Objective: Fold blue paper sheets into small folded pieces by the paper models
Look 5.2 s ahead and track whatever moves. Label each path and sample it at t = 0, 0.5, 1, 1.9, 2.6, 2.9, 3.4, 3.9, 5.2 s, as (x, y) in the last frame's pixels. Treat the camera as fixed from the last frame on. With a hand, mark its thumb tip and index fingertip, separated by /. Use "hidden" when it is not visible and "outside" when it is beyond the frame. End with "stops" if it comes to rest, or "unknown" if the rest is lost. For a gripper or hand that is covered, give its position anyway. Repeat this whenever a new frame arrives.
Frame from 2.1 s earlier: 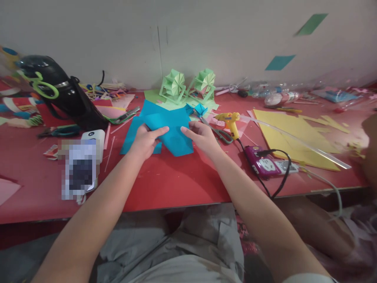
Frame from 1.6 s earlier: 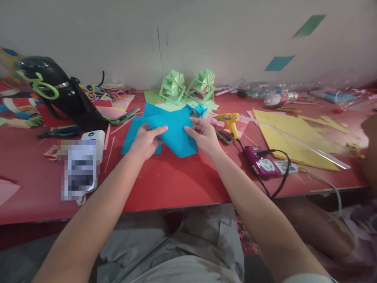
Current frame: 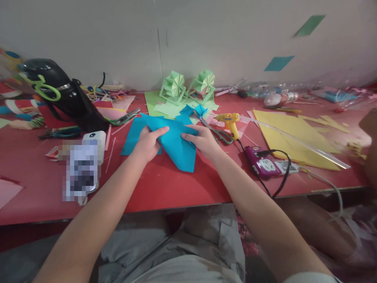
blue paper sheet: (177, 141) (179, 143) (180, 143) (183, 140) stops
left hand: (172, 127)/(166, 124) (175, 128)/(168, 124) (175, 127)/(166, 125) (158, 122)/(150, 117) (152, 120)/(147, 117) (152, 120)/(148, 117) (153, 120)/(148, 119) (152, 119)/(147, 119) (151, 122)/(146, 115)
right hand: (180, 134)/(181, 129) (182, 129)/(183, 128) (182, 129)/(183, 126) (189, 128)/(188, 123) stops

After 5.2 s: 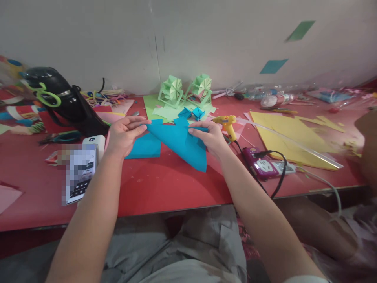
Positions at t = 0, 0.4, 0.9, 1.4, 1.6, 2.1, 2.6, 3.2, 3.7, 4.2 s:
blue paper sheet: (183, 142) (181, 143) (181, 145) (180, 145) (180, 145) (180, 146) (179, 142) (178, 141) (176, 143) (176, 147)
left hand: (149, 126)/(144, 119) (145, 123)/(142, 120) (172, 130)/(166, 125) (169, 130)/(162, 125) (169, 130)/(162, 127) (170, 130)/(162, 126) (173, 129)/(168, 129) (165, 126)/(161, 127) (163, 127)/(157, 126) (159, 124)/(154, 127)
right hand: (188, 129)/(188, 126) (187, 130)/(187, 127) (185, 129)/(185, 127) (185, 130)/(186, 127) (185, 130)/(185, 126) (185, 131)/(185, 132) (188, 125)/(190, 128) (185, 128)/(187, 132) (183, 130)/(186, 133) (182, 133)/(184, 135)

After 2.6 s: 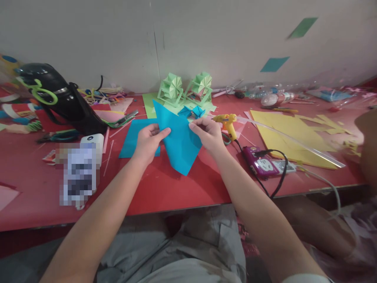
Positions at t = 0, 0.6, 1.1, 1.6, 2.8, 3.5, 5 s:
blue paper sheet: (179, 141) (177, 140) (176, 142) (175, 146) (176, 151) (176, 153) (182, 130)
left hand: (172, 128)/(167, 128) (165, 125)/(161, 125) (162, 126)/(156, 125) (158, 123)/(153, 125) unknown
right hand: (188, 124)/(190, 127) (185, 127)/(187, 130) (183, 129)/(186, 132) (181, 131)/(184, 134) (180, 134)/(182, 137) (179, 135)/(182, 138) (195, 118)/(196, 123)

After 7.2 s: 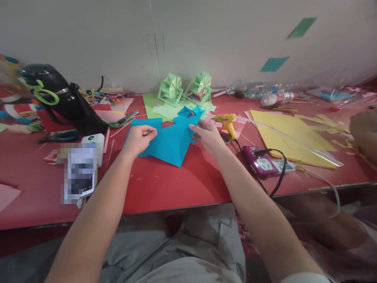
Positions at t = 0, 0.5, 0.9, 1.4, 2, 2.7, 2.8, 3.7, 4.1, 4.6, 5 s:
blue paper sheet: (171, 145) (169, 148) (167, 155) (163, 154) (162, 156) (161, 161) (162, 162) (171, 147) (169, 154) (175, 164) (163, 152)
left hand: (160, 132)/(158, 132) (166, 136)/(162, 140) (164, 139)/(161, 143) (159, 139)/(157, 143) (164, 137)/(163, 143) (172, 136)/(171, 141) (173, 137)/(172, 141) (161, 135)/(160, 138) (161, 138)/(161, 141) (172, 142)/(174, 145) (157, 135)/(158, 139)
right hand: (188, 125)/(193, 124) (184, 128)/(189, 129) (186, 124)/(190, 129) (186, 124)/(190, 130) (185, 125)/(187, 130) (180, 130)/(181, 137) (180, 130)/(181, 136) (194, 119)/(194, 123) (187, 132)/(185, 132) (178, 145)/(176, 147) (186, 143)/(185, 146)

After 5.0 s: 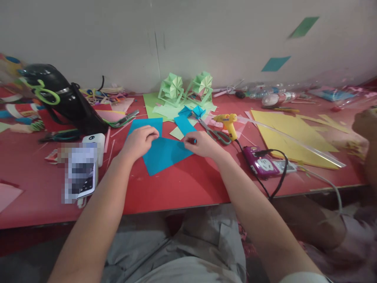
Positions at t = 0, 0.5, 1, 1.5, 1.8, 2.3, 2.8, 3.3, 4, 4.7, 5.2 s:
blue paper sheet: (163, 153) (158, 149) (158, 144) (163, 152) (164, 153) (169, 146) (172, 142) (179, 126) (164, 135) (175, 133) (179, 132)
left hand: (157, 135)/(158, 139) (149, 133)/(151, 136) (145, 130)/(146, 132) (168, 134)/(170, 133) (170, 135)/(170, 137) (157, 134)/(156, 136) (152, 137)/(150, 138) (149, 136)/(148, 138) (165, 129)/(160, 125) (162, 126)/(159, 121) (162, 134)/(160, 121)
right hand: (187, 143)/(185, 146) (193, 137)/(193, 139) (190, 127)/(190, 130) (178, 136)/(174, 136) (177, 136)/(173, 138) (187, 127)/(183, 127) (194, 121)/(190, 122) (207, 113)/(203, 113) (175, 159)/(173, 155) (186, 128)/(190, 129) (189, 127)/(191, 126)

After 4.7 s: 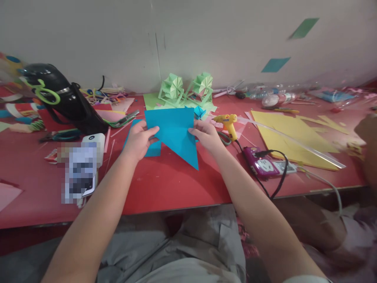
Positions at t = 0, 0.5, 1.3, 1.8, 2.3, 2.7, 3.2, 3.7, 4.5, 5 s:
blue paper sheet: (176, 134) (179, 133) (181, 141) (180, 150) (172, 136) (173, 125) (177, 131) (179, 133) (177, 135) (177, 139)
left hand: (162, 126)/(159, 122) (162, 135)/(160, 122) (157, 133)/(160, 130) (170, 139)/(167, 143) (165, 131)/(164, 128) (163, 126)/(165, 125) (167, 126)/(168, 127) (171, 127)/(168, 132) (174, 131)/(168, 124) (175, 134)/(169, 124)
right hand: (186, 129)/(190, 130) (189, 127)/(191, 126) (190, 131)/(185, 127) (185, 135)/(179, 135) (190, 120)/(187, 126) (185, 124)/(185, 129) (182, 131)/(184, 136) (179, 134)/(182, 137) (178, 137)/(182, 143) (179, 132)/(180, 137)

